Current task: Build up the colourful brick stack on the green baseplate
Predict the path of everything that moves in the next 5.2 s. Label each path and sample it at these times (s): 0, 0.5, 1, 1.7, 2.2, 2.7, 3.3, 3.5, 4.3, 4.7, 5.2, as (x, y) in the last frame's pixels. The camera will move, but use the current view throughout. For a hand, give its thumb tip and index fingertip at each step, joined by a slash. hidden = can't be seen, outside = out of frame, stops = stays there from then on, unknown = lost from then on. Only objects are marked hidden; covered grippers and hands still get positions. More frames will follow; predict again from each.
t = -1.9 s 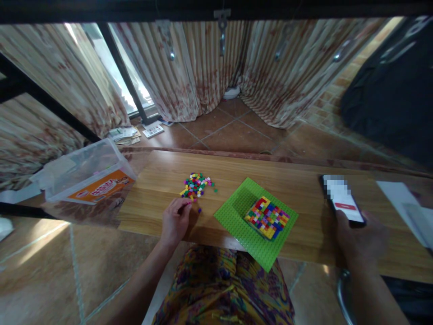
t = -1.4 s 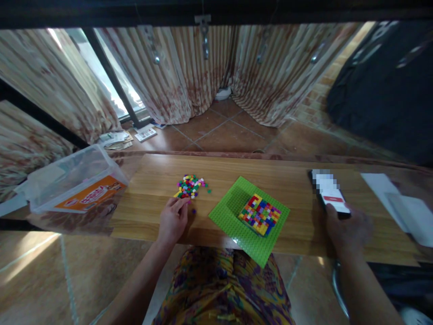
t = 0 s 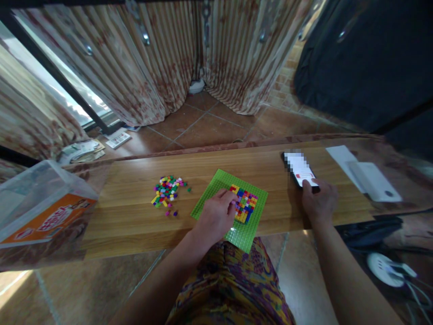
green baseplate with colourful brick stack: (231, 209) (231, 209) (231, 209) (231, 209) (231, 209) (231, 209) (231, 209) (227, 210) (223, 202) stops
left hand: (232, 203)/(239, 205) (235, 203)/(241, 207) (236, 205)/(243, 207) (232, 204)/(239, 206) (232, 203)/(240, 202) (232, 203)/(241, 199) (234, 203)/(240, 195) (235, 203)/(240, 197) (223, 201)/(227, 190) (188, 214)/(191, 207) (177, 218)/(179, 216)
right hand: (305, 182)/(308, 181) (312, 181)/(309, 182) (318, 182)/(309, 184) (320, 183)/(310, 185) (320, 182)/(310, 186) (319, 182)/(309, 186) (259, 199)/(254, 193) (251, 198)/(243, 193) (236, 187)/(245, 176) (235, 187)/(242, 177) (251, 187)/(250, 180)

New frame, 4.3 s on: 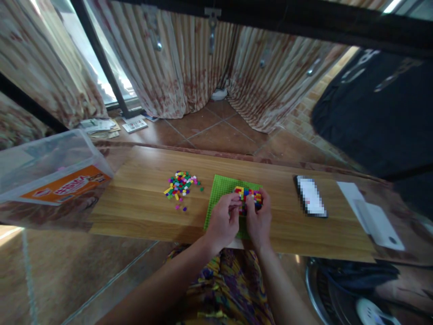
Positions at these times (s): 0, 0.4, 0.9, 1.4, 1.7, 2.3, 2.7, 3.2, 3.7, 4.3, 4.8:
small dark purple brick: (185, 209) (185, 210) (185, 211) (210, 208) (239, 204) (245, 203) (244, 203) hidden hidden hidden hidden
left hand: (235, 207)/(241, 198) (199, 212)/(203, 206) (185, 213)/(187, 212) (211, 210)/(215, 209) (238, 206)/(244, 205) (242, 203)/(247, 203) (242, 202)/(247, 205) (244, 208)/(248, 204) (245, 203)/(247, 207) (241, 202)/(247, 204) (241, 203)/(247, 206)
right hand: (249, 197)/(258, 189) (249, 197)/(255, 188) (265, 201)/(262, 194) (268, 205)/(262, 203) (268, 204)/(262, 203) (267, 204)/(260, 203) stops

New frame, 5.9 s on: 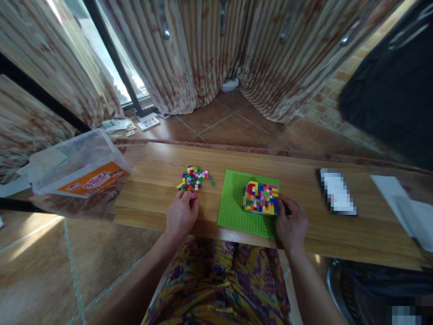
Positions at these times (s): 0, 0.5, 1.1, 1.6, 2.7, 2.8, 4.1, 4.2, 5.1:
small magenta brick: (221, 198) (249, 200) hidden hidden hidden hidden hidden hidden hidden
left hand: (194, 199)/(195, 202) (249, 202)/(250, 205) (255, 199)/(255, 200) (254, 197)/(255, 197) (253, 199)/(255, 199) (253, 199)/(255, 199) (219, 198)/(223, 199) (211, 198)/(215, 200) (194, 196)/(196, 197)

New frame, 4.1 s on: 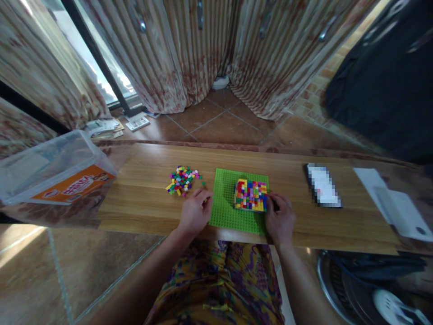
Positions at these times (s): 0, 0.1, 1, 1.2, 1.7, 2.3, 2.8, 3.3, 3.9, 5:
left hand: (209, 198)/(214, 199) (202, 199)/(206, 200) (185, 197)/(186, 198) (198, 199)/(200, 202) (233, 197)/(235, 200) (242, 195)/(243, 199) (241, 195)/(240, 199) (241, 194)/(240, 200) stops

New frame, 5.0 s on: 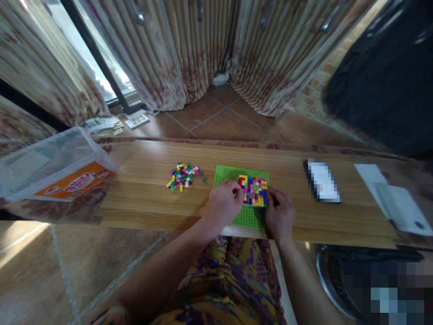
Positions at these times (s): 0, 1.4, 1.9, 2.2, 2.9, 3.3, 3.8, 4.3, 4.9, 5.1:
left hand: (238, 189)/(240, 197) (170, 192)/(169, 187) (170, 193)/(171, 192) (173, 194)/(172, 187) (177, 192)/(177, 185) (179, 192)/(179, 186) (171, 197)/(176, 193) (177, 193)/(178, 197) (179, 192)/(181, 197) (179, 190)/(182, 195)

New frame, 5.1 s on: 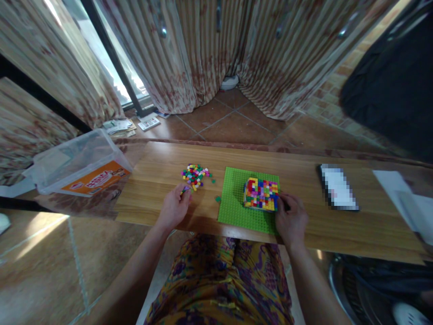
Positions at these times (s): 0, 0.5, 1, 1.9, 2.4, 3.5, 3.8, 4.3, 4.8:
small yellow brick: (182, 192) (187, 192) (187, 192) (187, 192) (190, 189) (190, 189) (195, 189) (197, 187) (208, 191)
left hand: (189, 190)/(192, 195) (193, 192)/(195, 192) (191, 189)/(197, 188) (189, 192)/(194, 192) (195, 192)/(195, 187) (196, 188)/(194, 191) (197, 187)/(198, 188) (196, 188)/(196, 186) (214, 194)/(215, 194)

